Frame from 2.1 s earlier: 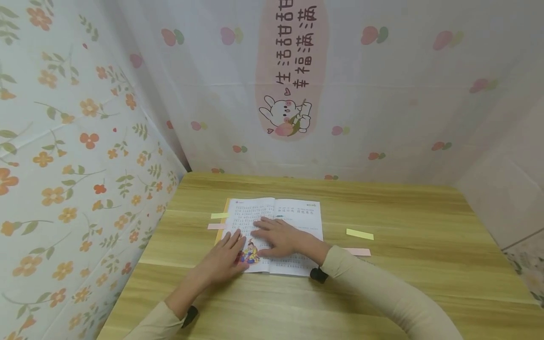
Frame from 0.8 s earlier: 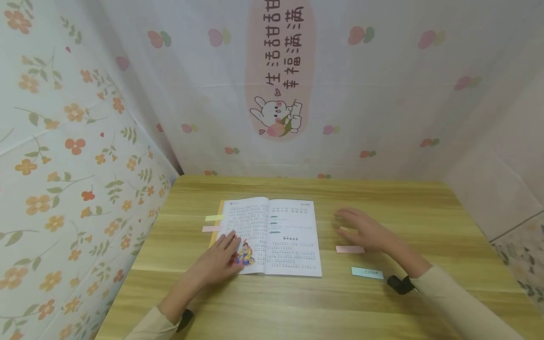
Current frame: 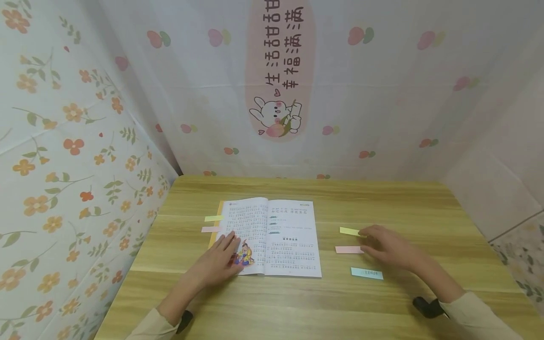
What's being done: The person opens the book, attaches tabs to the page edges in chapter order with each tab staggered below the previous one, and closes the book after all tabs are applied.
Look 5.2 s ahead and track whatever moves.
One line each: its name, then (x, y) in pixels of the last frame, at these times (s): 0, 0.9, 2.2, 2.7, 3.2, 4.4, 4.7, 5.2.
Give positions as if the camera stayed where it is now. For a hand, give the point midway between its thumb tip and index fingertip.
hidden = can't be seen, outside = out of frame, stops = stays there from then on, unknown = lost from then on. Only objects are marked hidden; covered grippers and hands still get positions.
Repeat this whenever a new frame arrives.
blue sticky note pad: (367, 274) (367, 274) (363, 266) (360, 260) (358, 258) (323, 250) (318, 252) (316, 252)
left hand: (243, 254) (243, 254) (243, 254) (243, 252) (248, 247) (307, 252) (311, 255) (310, 256)
right hand: (364, 244) (365, 254) (364, 270) (359, 263) (356, 261) (322, 254) (317, 256) (314, 257)

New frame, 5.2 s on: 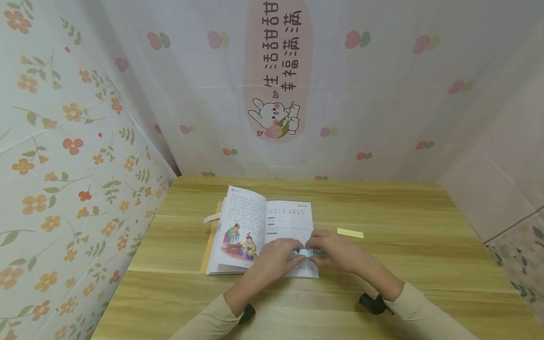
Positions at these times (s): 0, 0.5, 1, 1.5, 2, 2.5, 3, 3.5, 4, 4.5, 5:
blue sticky note pad: (313, 252) (312, 253) (311, 253) (312, 254) (309, 253) (306, 253) (305, 254) stops
left hand: (307, 256) (304, 255) (305, 256) (305, 256) (302, 255) (299, 255) (298, 257) stops

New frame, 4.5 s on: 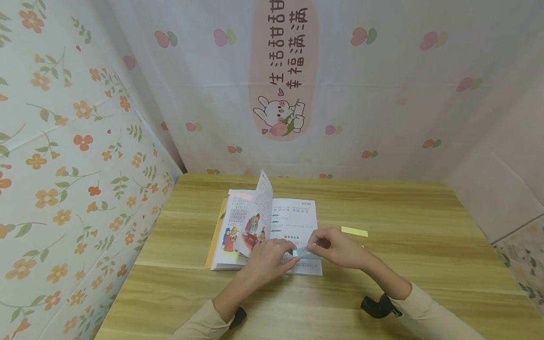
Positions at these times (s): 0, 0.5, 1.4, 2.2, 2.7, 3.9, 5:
blue sticky note pad: (307, 254) (306, 254) (305, 252) (294, 248) (277, 240) (282, 220) (277, 226)
blue sticky tab with writing: (304, 250) (304, 250) (303, 248) (310, 236) (315, 234) (320, 235) (322, 234)
left hand: (300, 257) (299, 256) (297, 257) (286, 251) (270, 241) (277, 217) (275, 224)
right hand: (311, 252) (310, 252) (310, 249) (325, 240) (330, 238) (333, 239) (336, 238)

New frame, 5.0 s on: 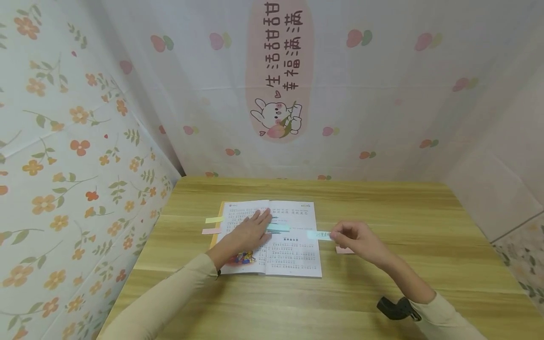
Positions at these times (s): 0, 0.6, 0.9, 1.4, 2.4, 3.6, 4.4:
blue sticky note pad: (276, 228) (277, 227) (276, 228) (277, 227) (294, 229) (363, 282) (366, 283)
blue sticky tab with writing: (320, 235) (321, 236) (323, 236) (324, 235) (332, 231) (343, 223) (344, 229)
left hand: (274, 226) (274, 227) (274, 227) (274, 229) (292, 232) (356, 283) (359, 284)
right hand: (335, 239) (336, 240) (337, 241) (338, 240) (348, 236) (360, 228) (360, 233)

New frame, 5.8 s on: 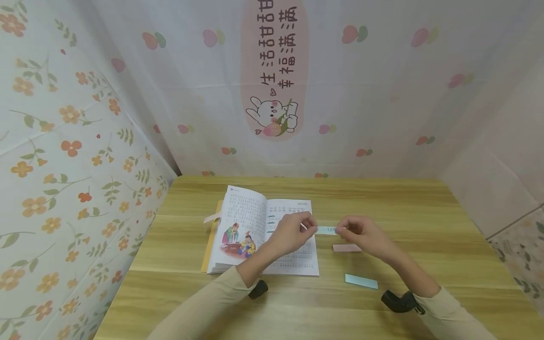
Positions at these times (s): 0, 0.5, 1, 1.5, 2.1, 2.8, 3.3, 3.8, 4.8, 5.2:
left hand: (320, 230) (321, 232) (321, 238) (316, 234) (313, 235) (313, 238) (313, 239) (314, 236) (330, 295) (307, 269)

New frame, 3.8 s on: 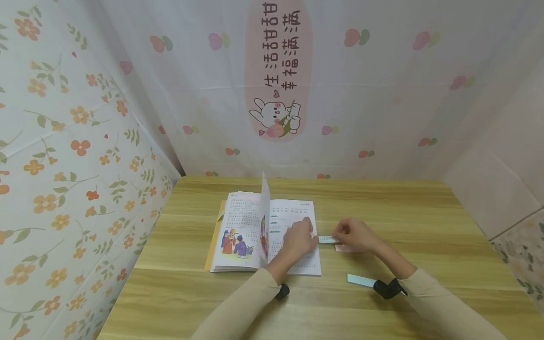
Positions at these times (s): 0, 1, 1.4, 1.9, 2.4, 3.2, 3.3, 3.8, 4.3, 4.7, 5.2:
left hand: (317, 236) (333, 294) (309, 268) (290, 248) (245, 229) (231, 237) (231, 239) (232, 242) (230, 243) stops
right hand: (338, 237) (350, 233) (348, 235) (347, 235) (346, 230) (341, 226) (341, 227) (329, 218) (318, 208) (315, 209) (303, 207)

